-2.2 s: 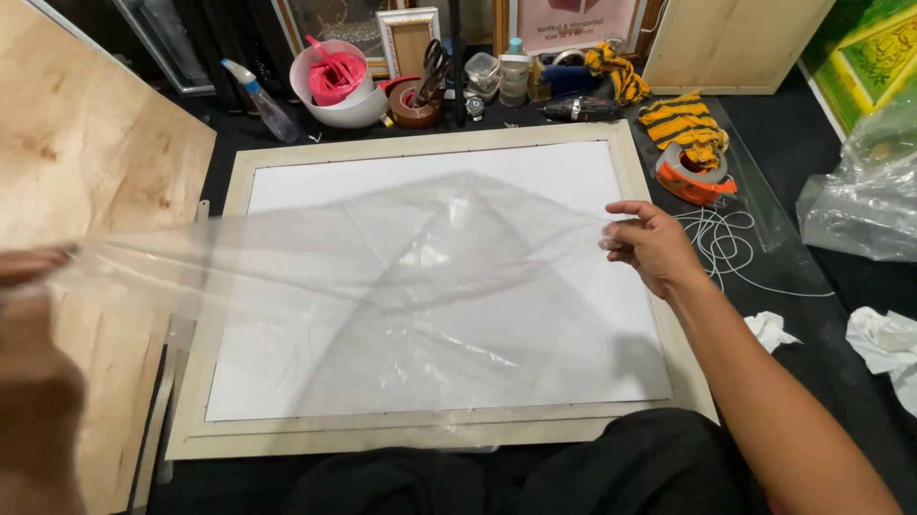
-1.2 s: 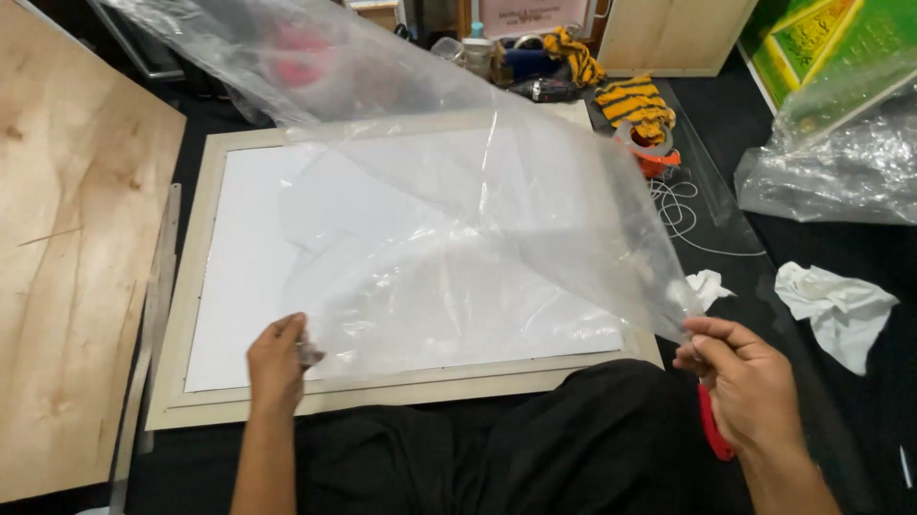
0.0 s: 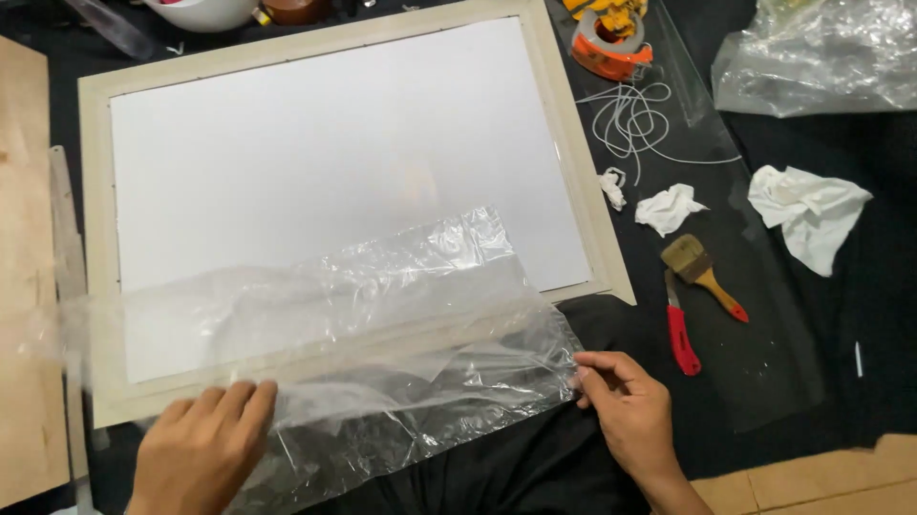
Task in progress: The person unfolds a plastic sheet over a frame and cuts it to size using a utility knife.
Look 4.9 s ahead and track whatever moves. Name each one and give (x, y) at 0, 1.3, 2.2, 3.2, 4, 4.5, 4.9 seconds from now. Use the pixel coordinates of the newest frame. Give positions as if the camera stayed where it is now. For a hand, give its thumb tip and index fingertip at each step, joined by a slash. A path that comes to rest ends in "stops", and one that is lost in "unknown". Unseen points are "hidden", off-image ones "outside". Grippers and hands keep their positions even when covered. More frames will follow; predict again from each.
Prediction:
clear plastic sheet: (358, 358) (423, 354) (447, 357) (449, 367) (438, 365) (428, 371) (424, 384)
red utility knife: (679, 329) (675, 318) (672, 507) (661, 491) (676, 473) (665, 460) (654, 509)
left hand: (250, 398)/(261, 394) (617, 412)/(608, 413) (635, 431)/(621, 435) (650, 432)/(601, 336) (654, 448)/(603, 340) (655, 474)/(604, 348) (602, 472)/(603, 463)
right hand: (583, 369)/(575, 357) (667, 332)/(684, 325) outside/(677, 502) (655, 505)/(659, 478) (672, 490)/(680, 455) (660, 482)/(671, 448) outside/(651, 493)

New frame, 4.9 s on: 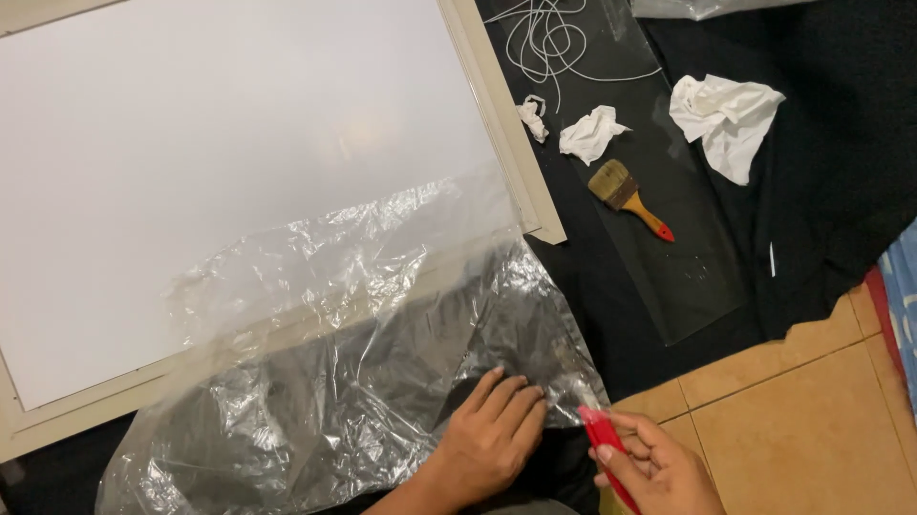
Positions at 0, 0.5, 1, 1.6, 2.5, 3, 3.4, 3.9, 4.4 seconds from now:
clear plastic sheet: (351, 358) (365, 367) (366, 362) (366, 364) (376, 371) (376, 372) (395, 363) stops
red utility knife: (600, 432) (585, 467) (585, 443) (592, 437) (624, 398) (628, 395) (652, 379) (645, 380) (638, 381)
left hand: (543, 415)/(544, 405) (574, 418)/(546, 325) (573, 440)/(538, 316) (574, 448)/(540, 317) (573, 485)/(545, 338) outside/(564, 445) (608, 439)/(570, 421) (600, 410)/(569, 416) (588, 390)/(569, 407)
right hand: (601, 450)/(598, 417) (584, 488)/(585, 459) (586, 462)/(585, 435) (589, 455)/(590, 425) (598, 426)/(609, 397) (592, 419)/(600, 425) (614, 398)/(616, 401) (598, 404)/(627, 406) (592, 405)/(615, 398)

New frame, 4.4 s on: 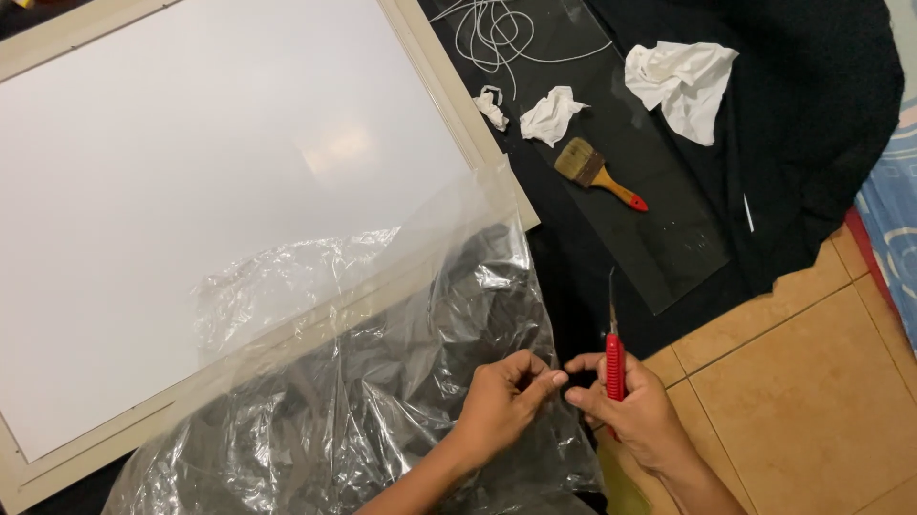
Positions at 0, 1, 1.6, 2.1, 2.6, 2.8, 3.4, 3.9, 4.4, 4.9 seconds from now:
clear plastic sheet: (365, 372) (373, 373) (367, 361) (366, 362) (367, 362) (371, 362) (371, 359) (381, 357) (383, 351) (393, 345)
red utility knife: (615, 358) (613, 423) (584, 396) (576, 386) (577, 378) (570, 357) (572, 343) (567, 345) stops
left hand: (561, 374)/(544, 393) (581, 386)/(556, 397) (566, 360)/(522, 262) (569, 381)/(518, 265) (573, 387)/(523, 267) (575, 385)/(525, 267) (569, 395)/(529, 271) (545, 292)/(536, 233) (545, 295)/(530, 234) (541, 196)/(508, 150)
right hand: (572, 388)/(594, 378) (607, 445)/(617, 412) (585, 415)/(580, 389) (574, 403)/(571, 375) (576, 398)/(581, 365) (571, 381)/(580, 346) (570, 362)/(577, 331) (566, 361)/(570, 336) (564, 350)/(563, 329) (564, 352)/(558, 330)

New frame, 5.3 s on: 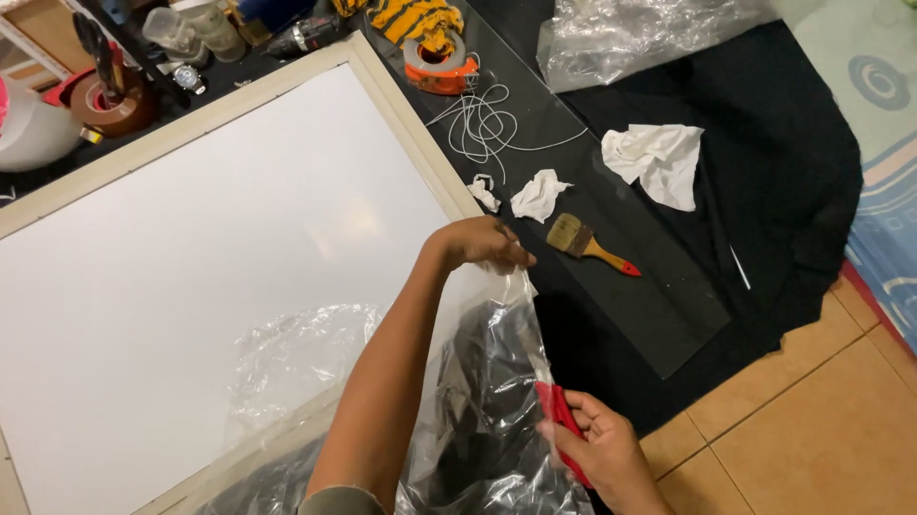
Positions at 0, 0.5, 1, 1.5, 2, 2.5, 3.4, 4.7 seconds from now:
clear plastic sheet: (408, 415) (419, 404) (406, 400) (406, 401) (404, 404) (398, 391) (398, 391) (379, 412)
red utility knife: (555, 408) (553, 403) (559, 403) (555, 396) (559, 384) (558, 355) (574, 358) (609, 352)
left hand: (533, 261)/(521, 270) (529, 257)/(547, 229) (529, 341)/(515, 295) (530, 346)/(509, 294) (533, 346)/(509, 295) (525, 309)/(508, 280) (538, 284)/(514, 243) (477, 369)/(451, 307)
right hand: (543, 424)/(545, 399) (553, 413)/(565, 366) (560, 411)/(555, 380) (556, 402)/(553, 371) (560, 390)/(558, 359) (559, 362)/(554, 332) (574, 356)/(563, 332) (606, 373)/(616, 353)

